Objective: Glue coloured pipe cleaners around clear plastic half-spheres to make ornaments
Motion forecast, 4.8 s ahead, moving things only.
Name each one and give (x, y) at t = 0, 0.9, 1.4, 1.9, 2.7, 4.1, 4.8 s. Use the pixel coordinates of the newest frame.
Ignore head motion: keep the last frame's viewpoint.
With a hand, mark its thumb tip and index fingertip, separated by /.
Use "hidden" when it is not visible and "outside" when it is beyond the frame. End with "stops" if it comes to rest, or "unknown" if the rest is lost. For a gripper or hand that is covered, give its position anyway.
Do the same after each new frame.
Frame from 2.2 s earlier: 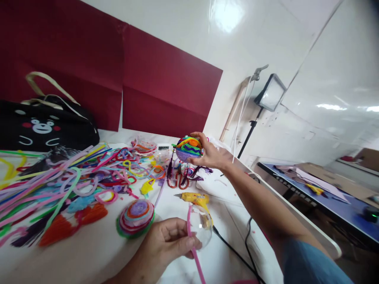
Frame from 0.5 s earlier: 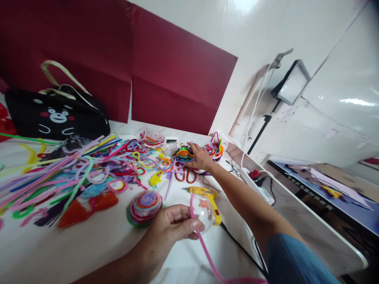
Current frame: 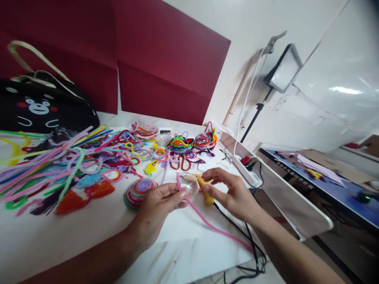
multicoloured pipe-cleaner ornament with tassels: (179, 144) (179, 144) (179, 144) (179, 144) (178, 145) (184, 149) (180, 154)
clear plastic half-sphere: (188, 186) (186, 183) (185, 183) (184, 185) (178, 176) (174, 173) (170, 174)
long pink pipe cleaner: (208, 223) (200, 210) (198, 208) (197, 205) (197, 208) (194, 208) (191, 211)
left hand: (190, 192)/(189, 192) (187, 188)/(183, 188) (187, 189)/(183, 189) (185, 187)/(180, 186) (182, 183)/(178, 183) (180, 181)/(177, 182) (179, 185)/(177, 185)
right hand: (204, 186)/(202, 179) (189, 200)/(187, 204) (186, 198)/(187, 204) (188, 201)/(189, 200) (184, 154)/(181, 137) (186, 163)/(193, 134) (185, 168)/(186, 138)

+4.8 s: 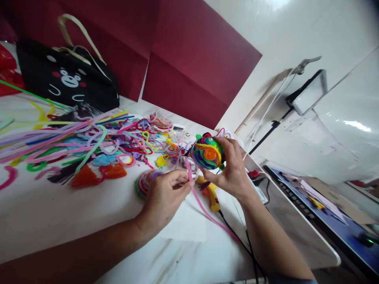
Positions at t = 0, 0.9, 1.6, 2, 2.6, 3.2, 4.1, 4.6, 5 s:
multicoloured pipe-cleaner ornament with tassels: (208, 152) (204, 157) (203, 156) (204, 149) (195, 131) (194, 138) stops
clear plastic half-sphere: (188, 170) (186, 173) (190, 177) (189, 175) (188, 177) (193, 171) (199, 175) stops
long pink pipe cleaner: (205, 211) (205, 212) (207, 210) (207, 212) (203, 207) (209, 208) (206, 197) (204, 196) (203, 197)
left hand: (195, 182)/(194, 182) (195, 184)/(194, 184) (196, 183)/(193, 180) (195, 182)/(191, 177) (195, 181)/(193, 180) (198, 177)/(194, 173) (202, 187)/(195, 180) (200, 188)/(194, 181) (200, 190)/(193, 181)
right hand: (203, 167)/(213, 138) (198, 172)/(210, 142) (199, 171)/(208, 144) (200, 162)/(209, 136) (195, 139)/(195, 123) (203, 156)/(201, 157) (196, 189)/(199, 194) stops

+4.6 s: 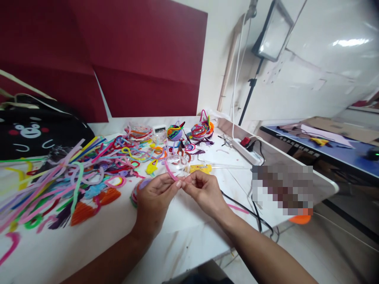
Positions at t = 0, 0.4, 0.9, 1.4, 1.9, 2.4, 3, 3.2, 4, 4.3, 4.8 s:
long pink pipe cleaner: (189, 187) (191, 188) (192, 187) (191, 188) (191, 189) (192, 189) (191, 189) (191, 189) (197, 192) (200, 192) (217, 197)
left hand: (183, 182)/(177, 178) (184, 183)/(177, 178) (187, 185)/(178, 178) (184, 185)/(177, 178) (183, 184)/(175, 179) (183, 187)/(177, 182) (184, 185)/(179, 179) (184, 185)/(178, 179) (181, 179)/(175, 176) (180, 177)/(172, 176) (179, 176)/(171, 176)
right hand: (177, 185)/(185, 187) (182, 184)/(186, 187) (183, 184)/(186, 186) (183, 185)/(185, 187) (183, 186)/(185, 188) (184, 187)/(186, 189) (184, 187)/(186, 189) (184, 187)/(186, 188) (186, 187)/(189, 188) (192, 191)/(191, 191) (189, 237)/(184, 237)

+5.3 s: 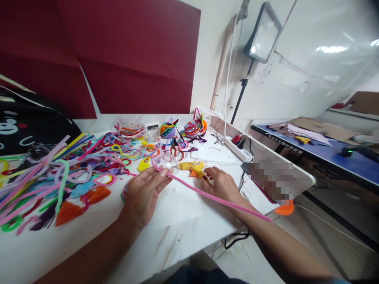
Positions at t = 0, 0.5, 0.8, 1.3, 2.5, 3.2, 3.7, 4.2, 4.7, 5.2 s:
long pink pipe cleaner: (209, 196) (215, 209) (213, 207) (209, 213) (206, 212) (206, 211) (207, 212) (209, 210) (207, 209) (205, 210)
yellow hot glue gun: (195, 167) (197, 165) (203, 156) (211, 168) (201, 180) stops
right hand: (203, 180)/(203, 177) (204, 175)/(206, 175) (209, 167)/(213, 168) (210, 185)/(213, 176) (204, 197)/(203, 189) (204, 198)/(206, 183) unknown

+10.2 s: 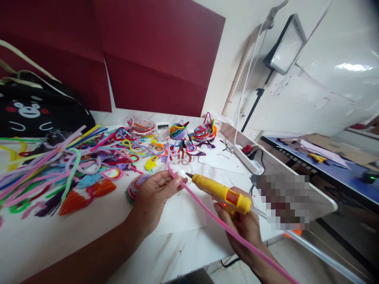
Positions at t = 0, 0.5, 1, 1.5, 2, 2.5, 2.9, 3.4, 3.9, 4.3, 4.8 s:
long pink pipe cleaner: (220, 222) (228, 221) (220, 210) (220, 211) (223, 224) (236, 200) (238, 187) (228, 173) (221, 172) (217, 173) (211, 173)
yellow hot glue gun: (222, 193) (233, 169) (205, 172) (199, 175) (199, 175) (199, 175) (199, 175) hidden hidden hidden hidden
left hand: (182, 178)/(180, 175) (181, 176)/(178, 172) (177, 172)/(171, 166) (179, 173)/(174, 168) (180, 176)/(176, 170) (181, 177)/(177, 170) (183, 176)/(178, 169) (183, 177)/(176, 171) stops
right hand: (217, 209)/(220, 195) (225, 177)/(227, 174) (203, 173)/(201, 176) (192, 190)/(195, 179) (185, 187)/(182, 183) (188, 181)/(185, 182) (187, 178)/(186, 178) (185, 174)/(184, 177) stops

